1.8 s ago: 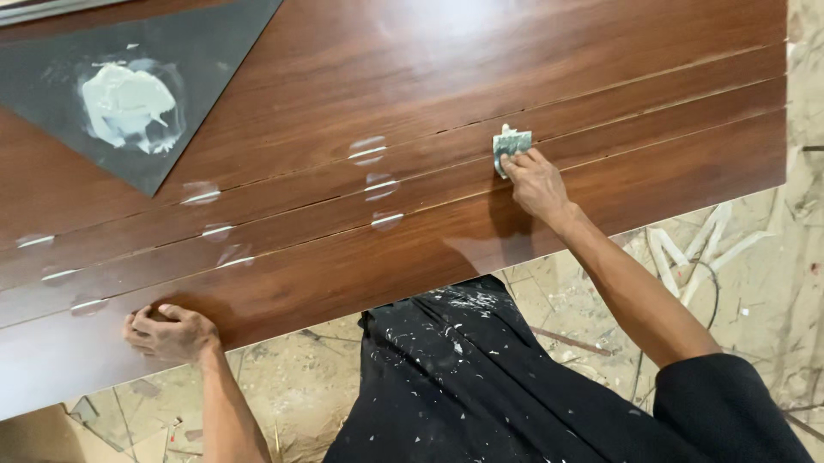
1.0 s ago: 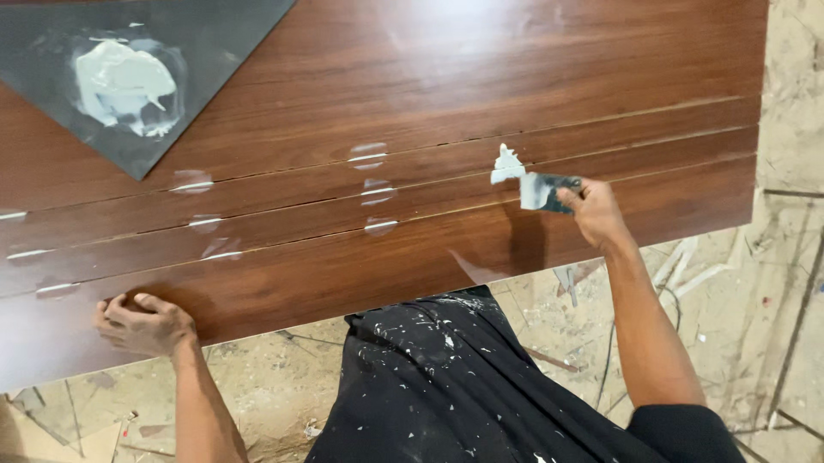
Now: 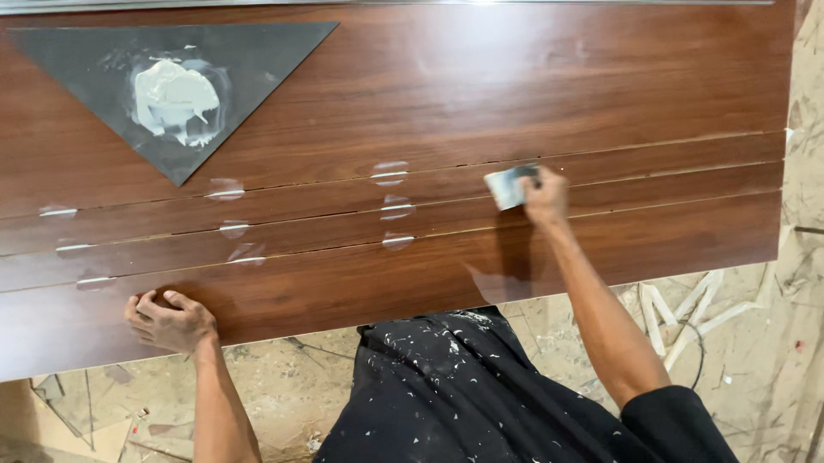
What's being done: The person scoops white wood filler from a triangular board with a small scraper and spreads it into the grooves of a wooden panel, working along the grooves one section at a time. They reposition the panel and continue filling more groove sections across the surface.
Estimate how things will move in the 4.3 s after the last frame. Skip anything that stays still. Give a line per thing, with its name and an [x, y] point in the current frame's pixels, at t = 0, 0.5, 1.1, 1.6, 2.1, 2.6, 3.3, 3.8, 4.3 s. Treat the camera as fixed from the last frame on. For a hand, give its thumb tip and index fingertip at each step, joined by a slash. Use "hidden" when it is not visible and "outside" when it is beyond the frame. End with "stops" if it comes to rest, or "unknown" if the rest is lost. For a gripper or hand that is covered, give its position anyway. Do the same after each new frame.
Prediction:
small metal scraper: [511, 186] [526, 203] [518, 171] [524, 173] [570, 148] [394, 172] [223, 96] [375, 210] [519, 237]
gray triangular board with white filler: [176, 87] [176, 87] [176, 87] [176, 87] [176, 87] [176, 87] [170, 70] [191, 98] [316, 137]
left hand: [168, 294]/[153, 295] [165, 293]/[152, 294] [163, 293]/[150, 293] [163, 294]/[148, 294] [144, 271]/[128, 273] outside [189, 145]/[188, 154] [199, 179]/[203, 175] [313, 224]/[303, 210]
right hand: [528, 178]/[526, 172] [540, 220]/[519, 211] [525, 168]/[523, 167] [539, 188]/[521, 172] [522, 138]/[512, 114] [404, 172]/[393, 153] [236, 90]/[222, 92] [382, 214]/[390, 195] [532, 252]/[525, 235]

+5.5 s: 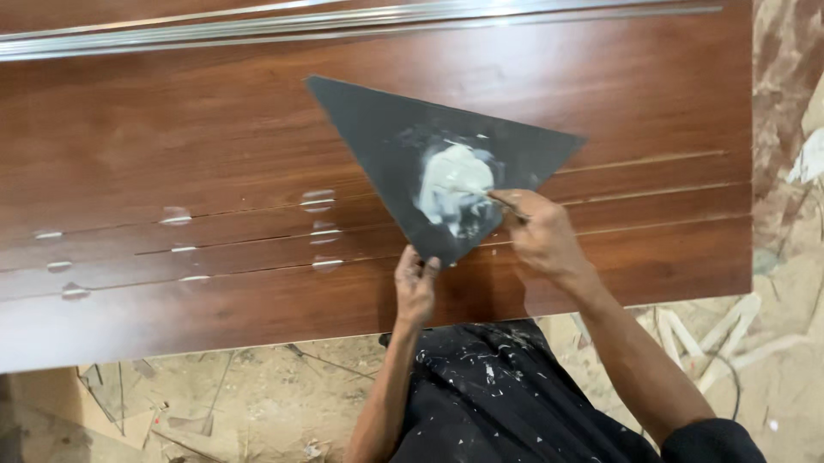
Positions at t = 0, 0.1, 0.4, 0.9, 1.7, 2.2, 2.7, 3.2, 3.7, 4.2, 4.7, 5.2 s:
small metal scraper: [500, 202] [490, 203] [541, 233] [596, 178] [537, 183] [589, 215] [547, 210] [590, 244] [572, 231] [670, 177] [621, 234] [471, 247]
gray triangular board with white filler: [448, 162] [475, 163] [536, 173] [419, 156] [379, 186] [412, 180] [389, 191] [411, 193] [426, 175] [491, 194] [333, 253] [441, 205]
left hand: [440, 258]/[437, 241] [462, 262]/[460, 246] [509, 268]/[505, 256] [425, 260]/[404, 246] [382, 299]/[360, 289] [405, 289]/[379, 274] [389, 303]/[364, 291] [407, 301]/[378, 285] [414, 299]/[385, 276] [465, 297]/[438, 273] [392, 342]/[348, 322] [476, 285]/[465, 264]
right hand: [506, 214]/[496, 197] [509, 210]/[494, 191] [558, 240]/[533, 228] [604, 185]/[595, 171] [557, 182]/[556, 184] [597, 237]/[581, 220] [565, 203]/[566, 204] [595, 259]/[583, 243] [587, 229]/[581, 233] [653, 173]/[651, 170] [620, 232]/[622, 235] [493, 245]/[472, 232]

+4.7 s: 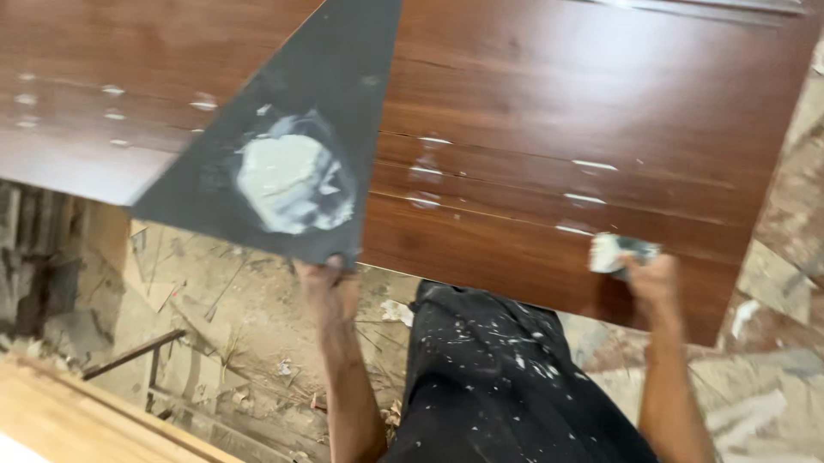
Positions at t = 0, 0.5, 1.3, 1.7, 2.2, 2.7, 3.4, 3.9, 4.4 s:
small metal scraper: [621, 255] [426, 191] [742, 219] [718, 207] [761, 183] [722, 228] [768, 210] [752, 217] [760, 228]
gray triangular board with white filler: [294, 149] [430, 149] [427, 155] [477, 188] [456, 192] [472, 180] [487, 165] [480, 170] [495, 159]
left hand: [341, 262]/[308, 231] [441, 244]/[436, 221] [456, 242]/[441, 213] [512, 277]/[483, 250] [496, 276]/[467, 249] [506, 270]/[477, 239] [518, 260]/[487, 226] [514, 265]/[486, 233] [524, 259]/[496, 224]
right hand: [619, 252]/[622, 257] [448, 197]/[429, 176] [739, 223]/[737, 211] [723, 224]/[712, 214] [765, 181]/[754, 181] [732, 236]/[725, 217] [778, 210]/[774, 211] [750, 233]/[724, 224] [764, 241]/[749, 232]

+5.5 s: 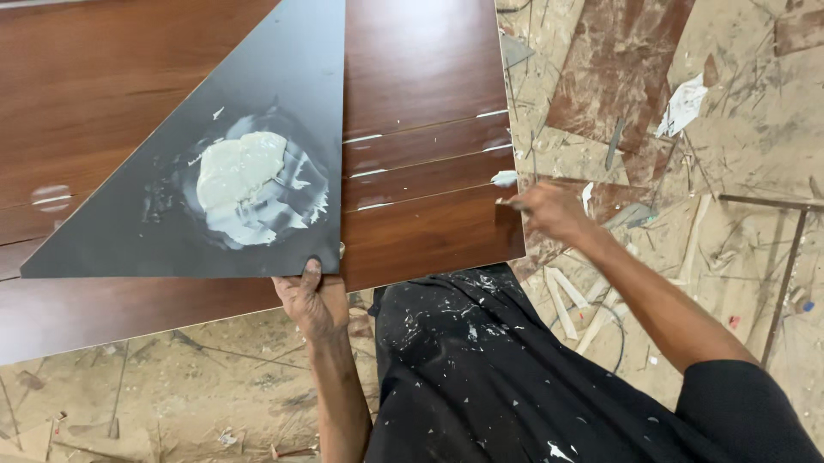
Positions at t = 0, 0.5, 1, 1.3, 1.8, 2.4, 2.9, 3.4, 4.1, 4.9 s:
small metal scraper: [511, 203] [495, 185] [500, 180] [470, 203] [708, 200] outside outside outside outside outside
gray triangular board with white filler: [245, 166] [252, 168] [256, 162] [329, 125] [632, 30] outside outside outside outside outside
left hand: [319, 261]/[278, 238] [325, 261]/[284, 236] [327, 264]/[293, 236] [352, 222]/[333, 187] [583, 128]/[573, 109] outside outside outside outside outside
right hand: [532, 205]/[513, 194] [506, 178]/[508, 188] [509, 171]/[510, 178] [488, 197]/[486, 186] [733, 201]/[712, 197] outside outside outside outside outside

